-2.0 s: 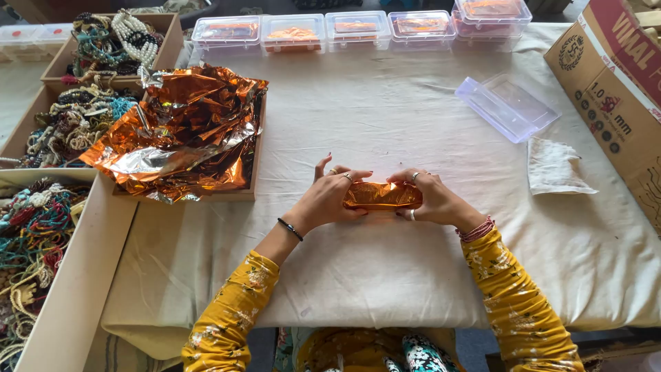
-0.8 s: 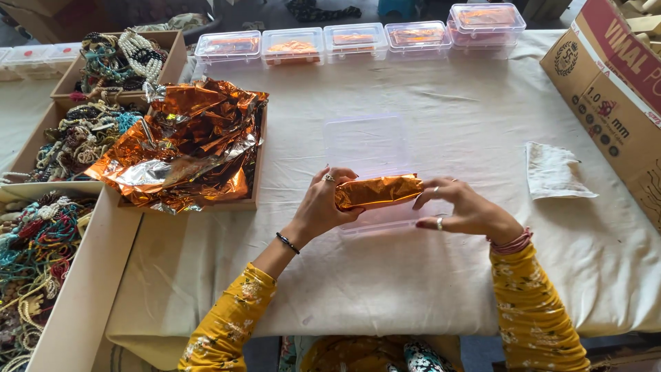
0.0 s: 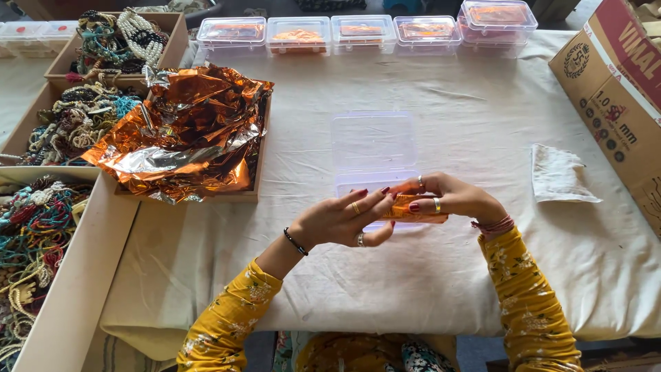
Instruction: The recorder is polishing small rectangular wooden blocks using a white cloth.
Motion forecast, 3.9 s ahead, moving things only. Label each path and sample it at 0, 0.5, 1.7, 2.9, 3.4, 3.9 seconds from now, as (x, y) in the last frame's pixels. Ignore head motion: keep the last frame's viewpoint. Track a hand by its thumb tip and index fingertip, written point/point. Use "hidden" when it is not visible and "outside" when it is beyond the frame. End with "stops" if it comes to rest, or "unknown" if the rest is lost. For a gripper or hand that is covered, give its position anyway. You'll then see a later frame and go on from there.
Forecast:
orange foil-wrapped block: (407, 209) (416, 204) (384, 199) (389, 193) stops
left hand: (378, 215)/(388, 221) (381, 204)/(396, 207) (362, 198)/(369, 184) (350, 196)/(350, 194) (352, 211)/(344, 201) (329, 160)/(325, 150)
right hand: (411, 205)/(390, 189) (408, 197)/(395, 193) (391, 191)/(382, 181) (427, 194)/(428, 188) (425, 198)/(423, 189) (450, 163)/(432, 143)

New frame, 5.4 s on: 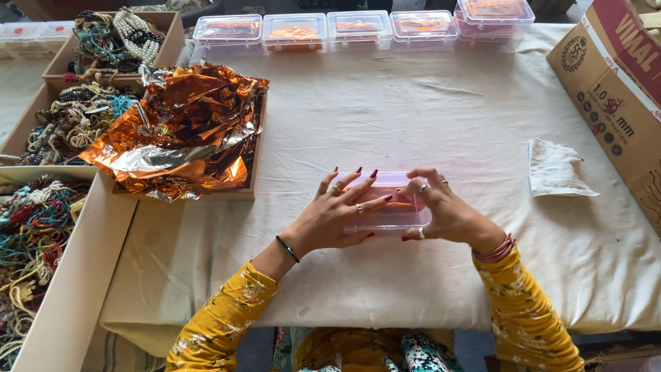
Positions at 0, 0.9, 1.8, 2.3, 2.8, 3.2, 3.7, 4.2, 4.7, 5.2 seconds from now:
orange foil-wrapped block: (388, 199) (402, 175) (433, 138) (427, 148) stops
clear plastic hinged box: (386, 203) (405, 179) (435, 141) (428, 153) stops
left hand: (371, 235)/(388, 200) (386, 237)/(358, 166) (395, 264)/(400, 210) (416, 258)/(419, 204) (428, 270)/(435, 209) (405, 193)/(408, 150) (402, 186)/(405, 145) (398, 184)/(404, 153) (399, 181)/(403, 155) (403, 185)/(404, 151)
right hand: (405, 241)/(399, 192) (423, 212)/(421, 186) (441, 180)/(436, 140) (475, 167)/(462, 152) (455, 182)/(456, 166) (453, 184)/(456, 164) (458, 181)/(458, 167) (454, 182)/(459, 158) stops

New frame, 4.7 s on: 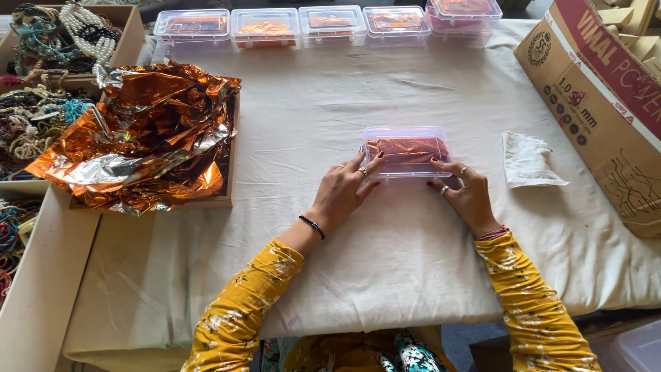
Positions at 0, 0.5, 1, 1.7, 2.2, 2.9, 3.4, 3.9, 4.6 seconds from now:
orange foil-wrapped block: (406, 150) (406, 150) (424, 131) (500, 6) outside outside stops
clear plastic hinged box: (406, 152) (406, 152) (425, 132) (499, 11) outside outside stops
left hand: (378, 183)/(381, 157) (382, 188)/(382, 154) (395, 189)/(381, 130) (441, 192)/(431, 136) (458, 202)/(463, 151) (434, 178)/(434, 128) (391, 162)/(385, 118) (383, 168)/(379, 126) (383, 169)/(382, 136)
right hand: (431, 183)/(435, 163) (432, 182)/(434, 161) (442, 167)/(457, 138) (490, 96)/(486, 68) (523, 29)/(516, 11) (498, 20)/outside unknown

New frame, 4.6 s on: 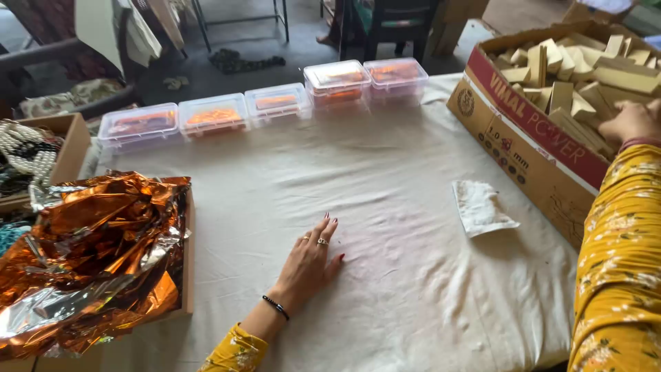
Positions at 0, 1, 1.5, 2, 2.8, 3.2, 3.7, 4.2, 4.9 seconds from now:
white polishing cloth: (481, 208) (481, 208) (481, 208) (447, 163) (279, 231) (308, 223) (299, 256) (316, 237) (319, 237)
rectangular wooden block: hidden (302, 236) (303, 228) (288, 217) (311, 225) (321, 228) (321, 233) (321, 239) hidden
rectangular wooden block: hidden hidden (385, 213) (327, 257) stops
left hand: (341, 254)/(332, 219) (312, 228)/(315, 225) (311, 219)/(306, 207) (288, 211)/(296, 216) (295, 209)/(311, 204) (305, 217)/(322, 220) (303, 224)/(322, 214) (308, 223)/(321, 221) (315, 239)/(318, 225)
right hand: (605, 125)/(624, 98) (593, 87)/(596, 57) (398, 184)/(397, 181) (429, 163)/(452, 151) (294, 237)/(282, 204) (320, 212)/(321, 178) (308, 236)/(289, 209) (303, 229)/(284, 211) (300, 250)/(287, 210)

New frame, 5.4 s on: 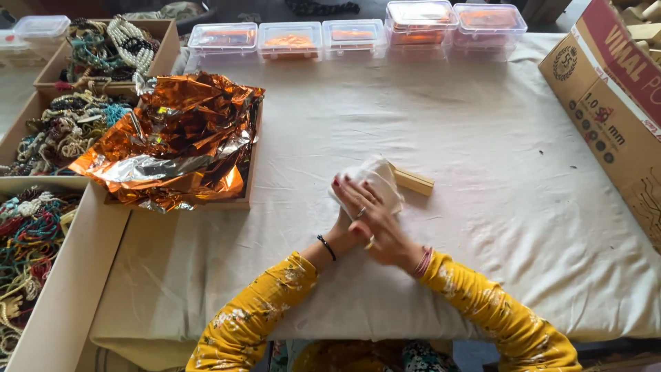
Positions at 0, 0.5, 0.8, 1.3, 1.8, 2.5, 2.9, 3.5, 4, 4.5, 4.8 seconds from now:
white polishing cloth: (371, 185) (376, 191) (360, 183) (353, 203) (351, 203) (392, 186) (374, 195) (385, 191) (386, 185) (382, 184) (371, 189)
left hand: (378, 195)/(378, 178) (379, 200)/(370, 185) (377, 200)/(374, 181) (373, 201)/(384, 203) (378, 205)/(383, 198) (380, 193)/(390, 198) (380, 201)/(386, 190) (377, 205)/(383, 198) (379, 199)/(386, 199) (371, 205)/(374, 196) (378, 205)/(380, 188)
right hand: (351, 218)/(345, 176) (356, 215)/(345, 179) (367, 198)/(369, 161) (367, 195)/(368, 159) (366, 199)/(360, 166) (391, 173)/(384, 143) (375, 189)/(364, 158) (385, 187)/(382, 152) (385, 180)/(388, 146) (382, 181)/(388, 147) (365, 198)/(357, 167)

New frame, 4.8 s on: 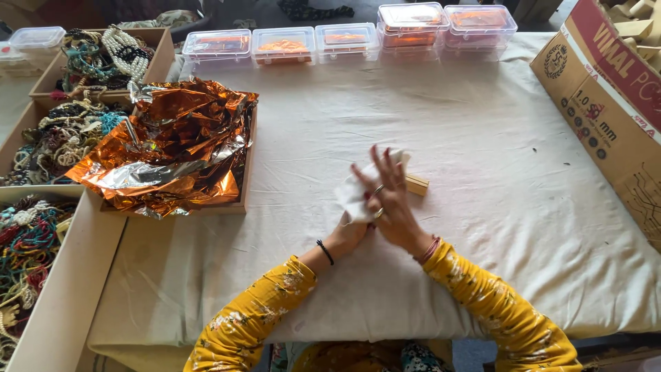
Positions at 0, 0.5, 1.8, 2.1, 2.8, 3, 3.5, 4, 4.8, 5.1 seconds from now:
white polishing cloth: (367, 188) (398, 168) (413, 164) (412, 174) (384, 167) (382, 165) (404, 182) (394, 178) (376, 169) (352, 185)
rectangular wooden block: (384, 205) (395, 194) (406, 184) (407, 195) (402, 201) (401, 203) (398, 207) (395, 204) (377, 206) (369, 169)
left hand: (375, 203)/(377, 186) (398, 205)/(392, 186) (388, 190)/(387, 203) (397, 202)/(394, 218) (386, 205)/(387, 222) (376, 196)/(387, 208) (389, 200)/(393, 225) (393, 203)/(393, 230) (365, 186)/(382, 195) (346, 176)/(367, 176)
right hand: (362, 197)/(353, 166) (411, 155)/(404, 167) (429, 153)/(409, 158) (428, 164)/(405, 171) (389, 181)/(399, 145) (384, 186)/(399, 149) (419, 159)/(402, 159) (410, 171)/(401, 162) (386, 181)/(376, 154) (362, 204)/(353, 177)

